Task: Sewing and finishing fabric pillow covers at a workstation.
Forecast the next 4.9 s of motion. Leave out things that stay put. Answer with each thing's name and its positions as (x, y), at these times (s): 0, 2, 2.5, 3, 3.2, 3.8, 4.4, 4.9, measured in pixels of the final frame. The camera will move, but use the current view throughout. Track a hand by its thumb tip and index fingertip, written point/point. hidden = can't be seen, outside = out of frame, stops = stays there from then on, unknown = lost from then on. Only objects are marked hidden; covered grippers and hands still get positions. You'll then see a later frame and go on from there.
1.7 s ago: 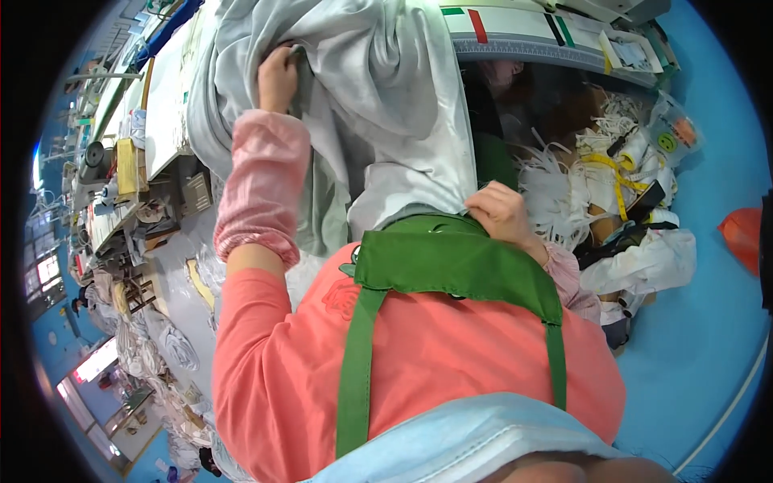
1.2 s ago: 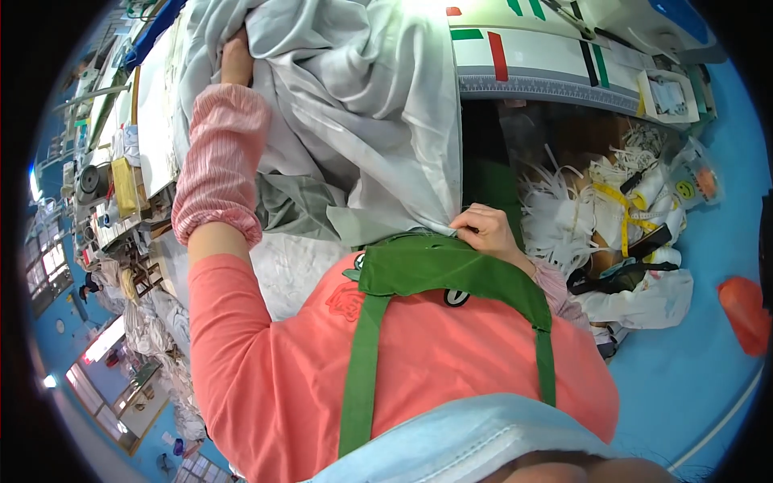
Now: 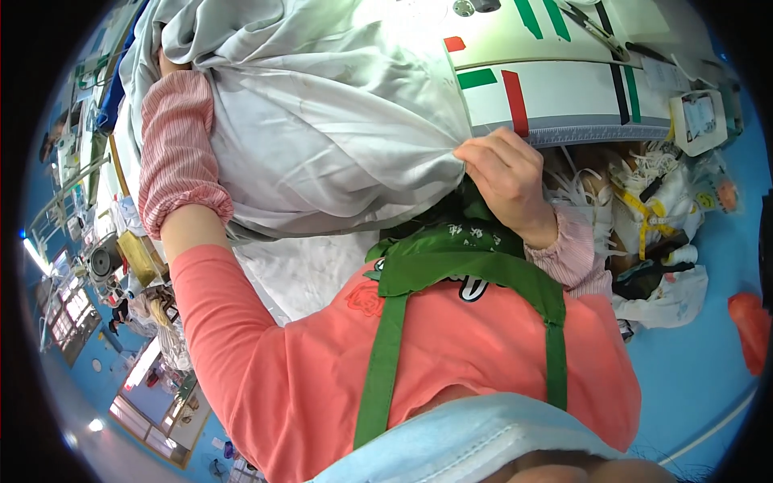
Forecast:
light gray and green fabric cover: (326, 109) (263, 369) (264, 368) (330, 261) (322, 191) (325, 129) (321, 102) (315, 84)
left hand: (191, 39)/(183, 31) outside/(248, 482) (257, 475)/(255, 481) (171, 318)/(166, 315) (243, 162)/(240, 151) (231, 101)/(232, 90) (216, 52)/(216, 46) (209, 13)/(207, 14)
right hand: (471, 157)/(464, 150) (296, 328)/(279, 337) (274, 374)/(274, 368) (465, 297)/(463, 297) (472, 261)/(470, 255) (476, 233)/(474, 230) (468, 176)/(466, 173) (457, 108)/(454, 102)

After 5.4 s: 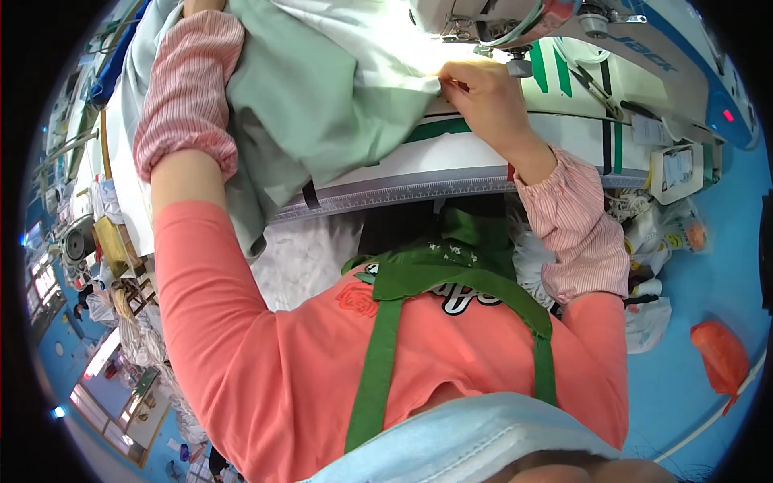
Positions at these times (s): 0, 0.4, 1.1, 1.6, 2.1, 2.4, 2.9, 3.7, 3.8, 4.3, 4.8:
light gray and green fabric cover: (308, 72) (220, 129) (334, 459) (299, 295) (277, 166) (267, 156) (308, 176) (316, 203) (312, 204) (320, 217) (323, 220)
right hand: (433, 89)/(437, 81) (421, 74)/(424, 53) (385, 353)/(360, 376) (453, 264)/(454, 257) (449, 231)/(455, 222) (446, 213)/(453, 204) (448, 152)/(455, 143) (461, 92)/(440, 79) (464, 95)/(443, 83) (462, 99)/(449, 90) (460, 105)/(451, 96)

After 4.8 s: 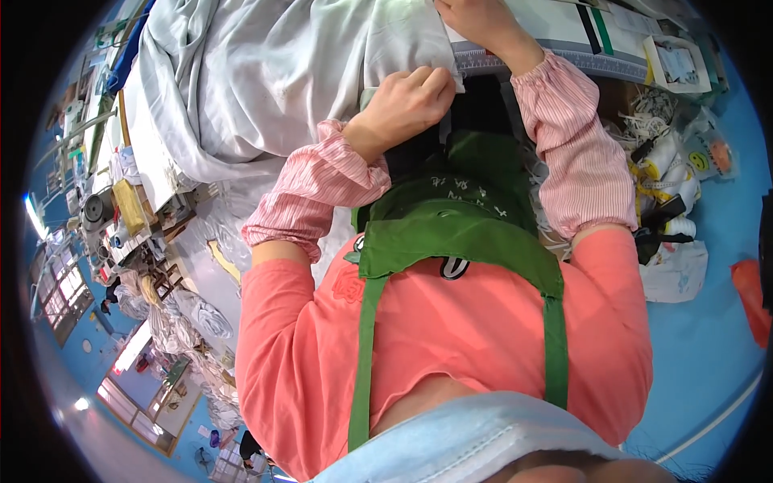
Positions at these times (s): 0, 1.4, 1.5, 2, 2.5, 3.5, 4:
light gray and green fabric cover: (290, 66) (303, 23) (298, 20) (243, 112) stops
small white label: hidden hidden hidden (480, 99) (470, 74) (452, 87) (438, 47)
left hand: (438, 92)/(446, 83) (237, 12)/(230, 7) (245, 7)/outside (493, 74)/(495, 52) (444, 63)/(465, 58) (443, 69)/(436, 64) (422, 25)/(417, 18)
right hand: (428, 0)/outside (619, 22)/(626, 24) (612, 17)/(617, 19) (524, 81)/(519, 76) (469, 91)/(475, 87) (461, 69)/(464, 55) (465, 30)/(466, 22)

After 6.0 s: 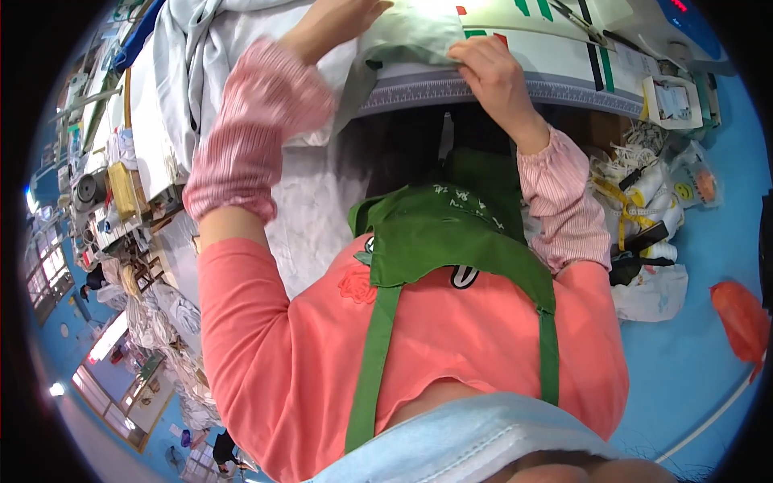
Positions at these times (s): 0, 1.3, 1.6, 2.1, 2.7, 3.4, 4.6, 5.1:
light gray and green fabric cover: (254, 30) (293, 74) (299, 56) (273, 29) (273, 14) (261, 13) (242, 31) (254, 11)
left hand: (379, 6)/outside (208, 165)/(209, 145) (203, 157)/(204, 135) (185, 103)/(190, 83) (192, 103)/(183, 93) (495, 35)/(530, 14) (394, 6)/(386, 3) (395, 4)/(386, 1)
right hand: (456, 67)/(449, 54) (467, 78)/(461, 72) (455, 74)/(450, 68) (434, 37)/(432, 31) outside (560, 5)/(563, 7) (500, 1)/outside (466, 14)/outside

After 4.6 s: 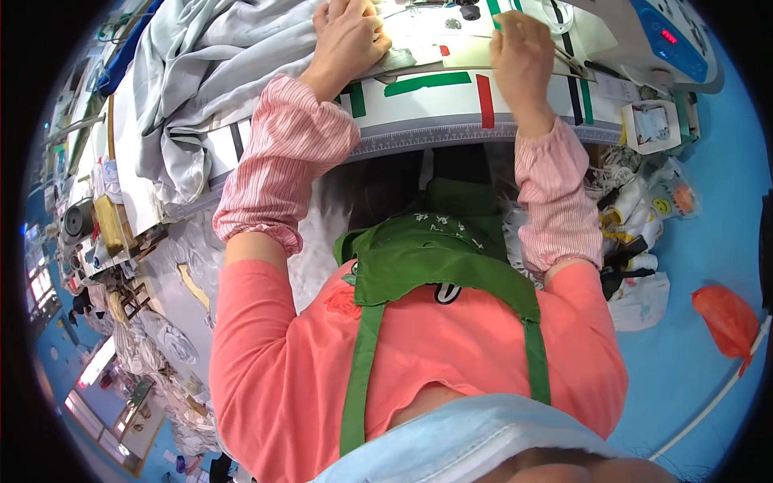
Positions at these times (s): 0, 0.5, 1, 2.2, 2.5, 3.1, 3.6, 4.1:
light gray and green fabric cover: (230, 66) (242, 44) (235, 51) (220, 55) (218, 51) (219, 50) (212, 55) (181, 51)
left hand: (381, 38)/(373, 35) (382, 36)/(373, 32) (384, 39)/(376, 28) (371, 23)/(368, 3) (374, 28)/(370, 12) (371, 23)/(367, 3) (364, 20)/(359, 13) (352, 39)/(369, 31)
right hand: (487, 34)/(489, 23) (453, 49)/(473, 32) (448, 47)/(457, 31) (447, 15)/(456, 11) (451, 11)/(461, 14) (439, 44)/(426, 37) (437, 40)/(428, 29) (280, 114)/(276, 108)

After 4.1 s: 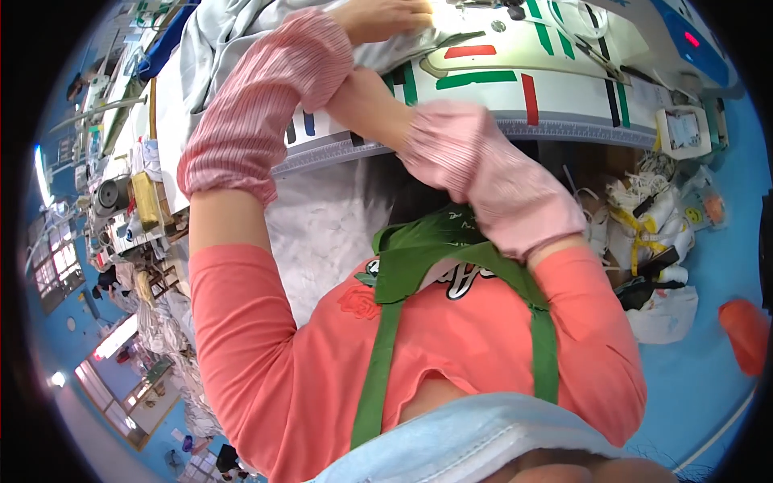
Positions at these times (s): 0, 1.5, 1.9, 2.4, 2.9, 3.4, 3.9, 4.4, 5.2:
light gray and green fabric cover: (242, 30) (359, 120) (356, 115) (348, 57) (341, 52) (336, 55) (336, 44) (325, 43) (274, 41)
left hand: (403, 36)/(420, 30) (475, 217)/(480, 211) (469, 212)/(468, 206) (452, 61)/(456, 55) (455, 62)/(471, 47) (448, 59)/(457, 43) (449, 67)/(443, 52) (455, 67)/(457, 56) (417, 19)/(412, 15)
right hand: (334, 100)/(330, 94) (468, 151)/(465, 130) (488, 179)/(481, 170) (486, 177)/(482, 169) (487, 181)/(482, 173) (492, 166)/(485, 156) (494, 132)/(484, 122) (496, 98)/(483, 88) (477, 57)/(467, 51)

